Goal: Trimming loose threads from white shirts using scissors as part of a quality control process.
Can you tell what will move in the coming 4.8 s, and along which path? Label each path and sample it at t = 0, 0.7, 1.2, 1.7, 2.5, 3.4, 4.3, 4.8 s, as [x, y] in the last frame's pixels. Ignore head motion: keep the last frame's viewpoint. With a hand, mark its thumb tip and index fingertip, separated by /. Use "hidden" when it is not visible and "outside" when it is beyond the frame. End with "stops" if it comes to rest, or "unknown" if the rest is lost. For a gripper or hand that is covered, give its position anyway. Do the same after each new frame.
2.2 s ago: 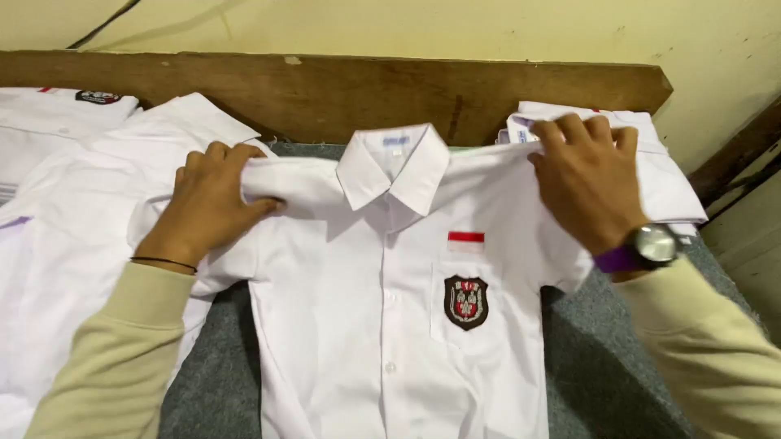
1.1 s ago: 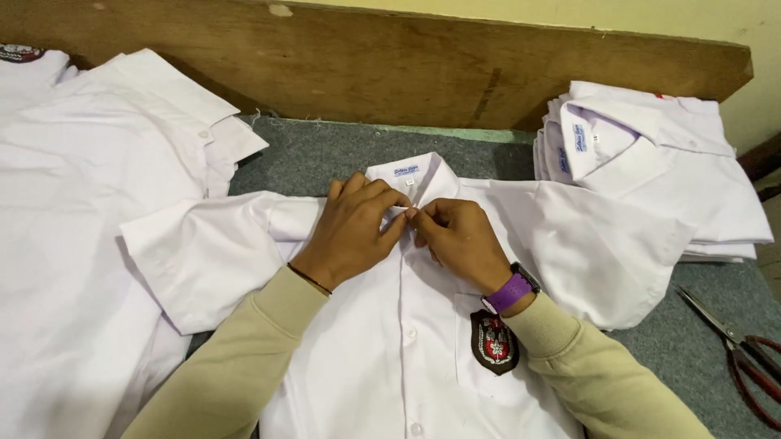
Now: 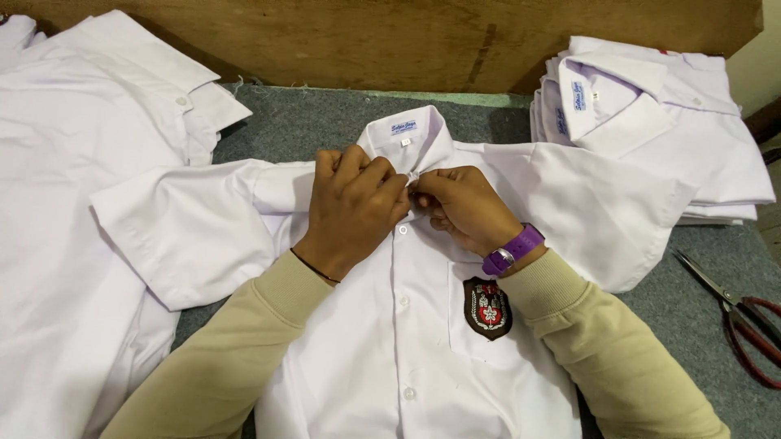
white short-sleeved shirt with crest and flag patch: [409, 311] [410, 308] [409, 306] [411, 303] [407, 302] [409, 299] stops
left hand: [405, 183]/[402, 184] [405, 184]/[401, 182] [409, 185]/[406, 190] [410, 189]/[406, 188] [408, 187]/[414, 186] [395, 229]/[407, 214] [415, 229]/[411, 227] [415, 228]/[415, 227]
right hand: [409, 186]/[419, 200] [418, 184]/[430, 194] [417, 190]/[433, 203] [422, 186]/[430, 189] [416, 186]/[421, 195] [456, 148]/[455, 162] [424, 236]/[424, 239] [427, 233]/[426, 241]

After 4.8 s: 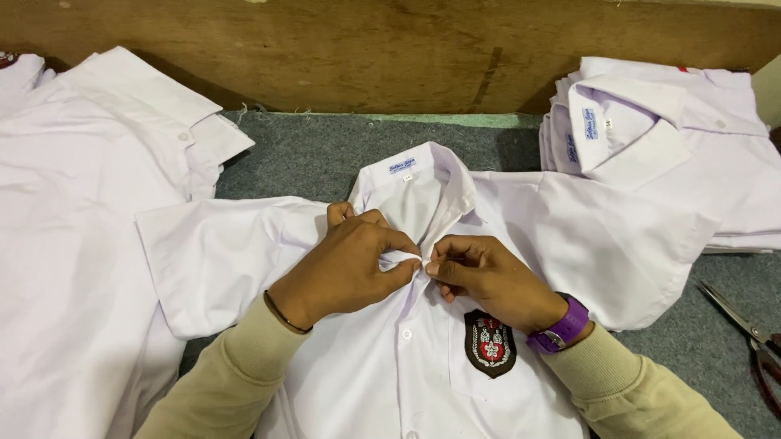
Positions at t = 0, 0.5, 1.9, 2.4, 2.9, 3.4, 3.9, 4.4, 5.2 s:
white short-sleeved shirt with crest and flag patch: [410, 334] [412, 334] [413, 331] [424, 351] [426, 386] [417, 429] [422, 432] stops
left hand: [414, 265]/[415, 263] [412, 268]/[418, 265] [375, 309]/[398, 280] [402, 357]/[425, 363] [430, 407]/[424, 393] outside/[422, 427] outside/[429, 422] outside/[427, 418] [419, 423]/[434, 414]
right hand: [429, 266]/[428, 274] [427, 265]/[424, 273] [450, 247]/[463, 258] [409, 371]/[450, 385] [448, 388]/[439, 382] [436, 403]/[430, 394] [440, 401]/[433, 393] [445, 409]/[437, 412] [438, 418]/[436, 415]

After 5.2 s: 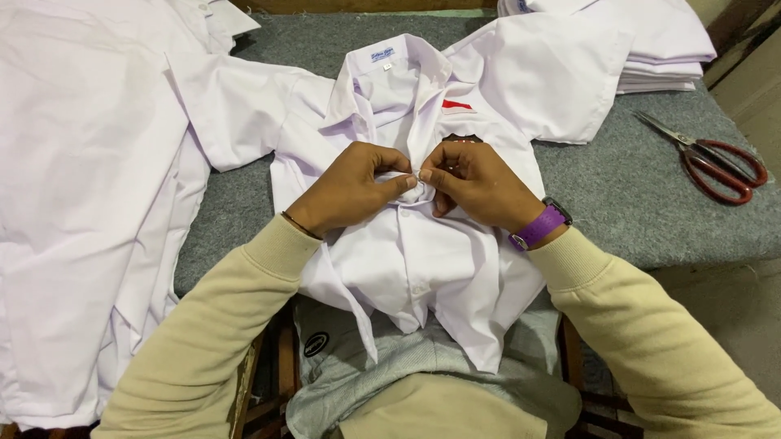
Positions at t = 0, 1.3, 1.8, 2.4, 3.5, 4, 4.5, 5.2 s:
left hand: [408, 179]/[420, 179] [417, 189]/[416, 189] [358, 154]/[372, 141] [407, 198]/[426, 201] [421, 215]/[421, 204] [417, 213]/[427, 212] [386, 262]/[400, 226] [426, 253]/[419, 261]
right hand: [422, 175]/[422, 181] [421, 178]/[424, 182] [443, 150]/[440, 153] [401, 214]/[417, 210] [428, 208]/[428, 217] [432, 208]/[427, 221] [448, 190]/[441, 199] [442, 250]/[443, 252]

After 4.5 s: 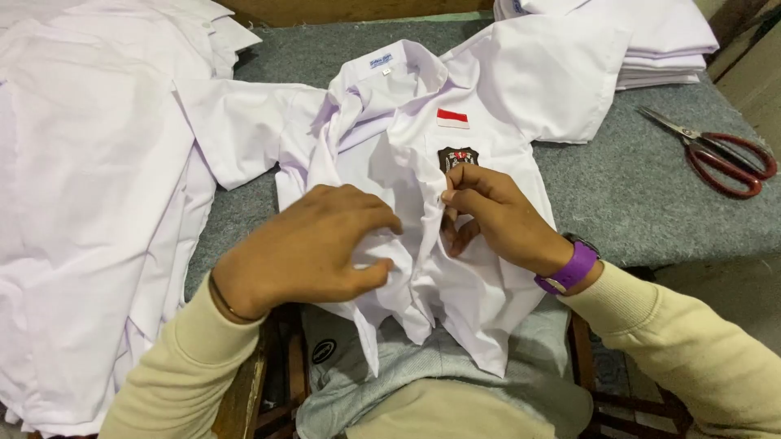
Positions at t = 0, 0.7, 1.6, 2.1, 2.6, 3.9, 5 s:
left hand: [382, 269]/[397, 232] [422, 258]/[416, 266] [419, 252]/[431, 247] [419, 250]/[430, 245] [419, 246]/[425, 247] [420, 258]/[427, 258] [404, 253]/[419, 255]
right hand: [443, 195]/[438, 203] [439, 255]/[440, 257] [434, 256]/[444, 265] [432, 255]/[436, 257] [424, 261]/[426, 260] [426, 264]/[431, 269] [431, 247]/[414, 228]

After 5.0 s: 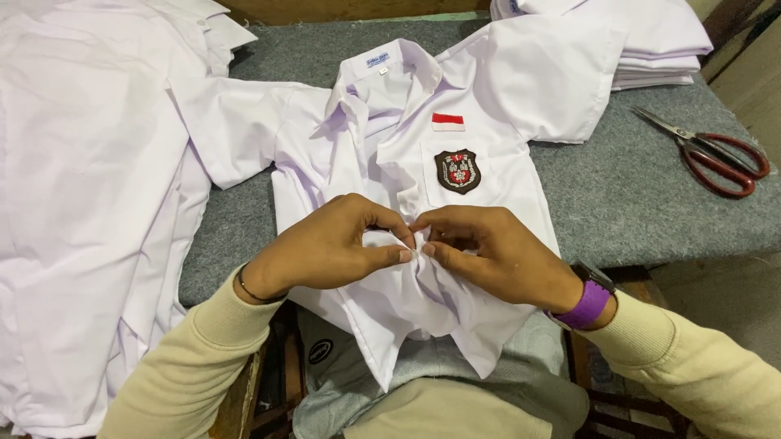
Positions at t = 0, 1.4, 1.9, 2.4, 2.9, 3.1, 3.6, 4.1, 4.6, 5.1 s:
left hand: [402, 252]/[417, 254] [415, 266]/[414, 256] [409, 265]/[415, 260] [409, 272]/[417, 263] [404, 264]/[408, 257] [405, 267]/[408, 262] [405, 266]/[411, 258] [414, 263]/[417, 256] [410, 257]/[413, 252] [407, 257]/[412, 252]
right hand: [428, 247]/[412, 227] [424, 260]/[418, 258] [425, 262]/[420, 266] [419, 264]/[417, 265] [417, 262]/[411, 251] [414, 263]/[405, 259] [420, 266]/[418, 267] [418, 266]/[411, 259] [423, 261]/[413, 260] [422, 259]/[411, 256]

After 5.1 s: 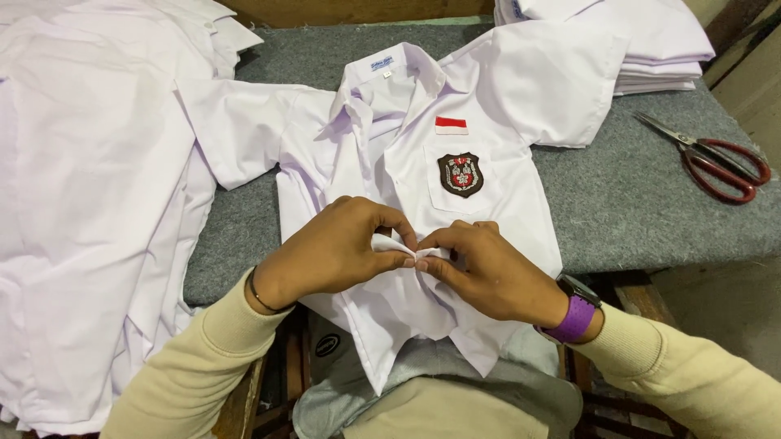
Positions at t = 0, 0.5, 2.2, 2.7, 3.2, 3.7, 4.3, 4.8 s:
white short-sleeved shirt with crest and flag patch: [415, 202] [415, 202] [408, 276] [417, 291] [412, 379] [455, 312] [439, 297] [437, 300]
left hand: [410, 257]/[415, 253] [413, 261]/[419, 254] [239, 301]/[245, 214] [311, 271]/[331, 247] [249, 388]/[284, 319] [331, 174]/[291, 160] [427, 187]/[420, 143] [395, 215]/[360, 167]
right hand: [425, 260]/[414, 257] [419, 265]/[414, 263] [763, 243]/[750, 207] [521, 248]/[517, 231] [718, 344]/[727, 343] [613, 145]/[627, 127] [470, 187]/[469, 158] [568, 152]/[556, 132]

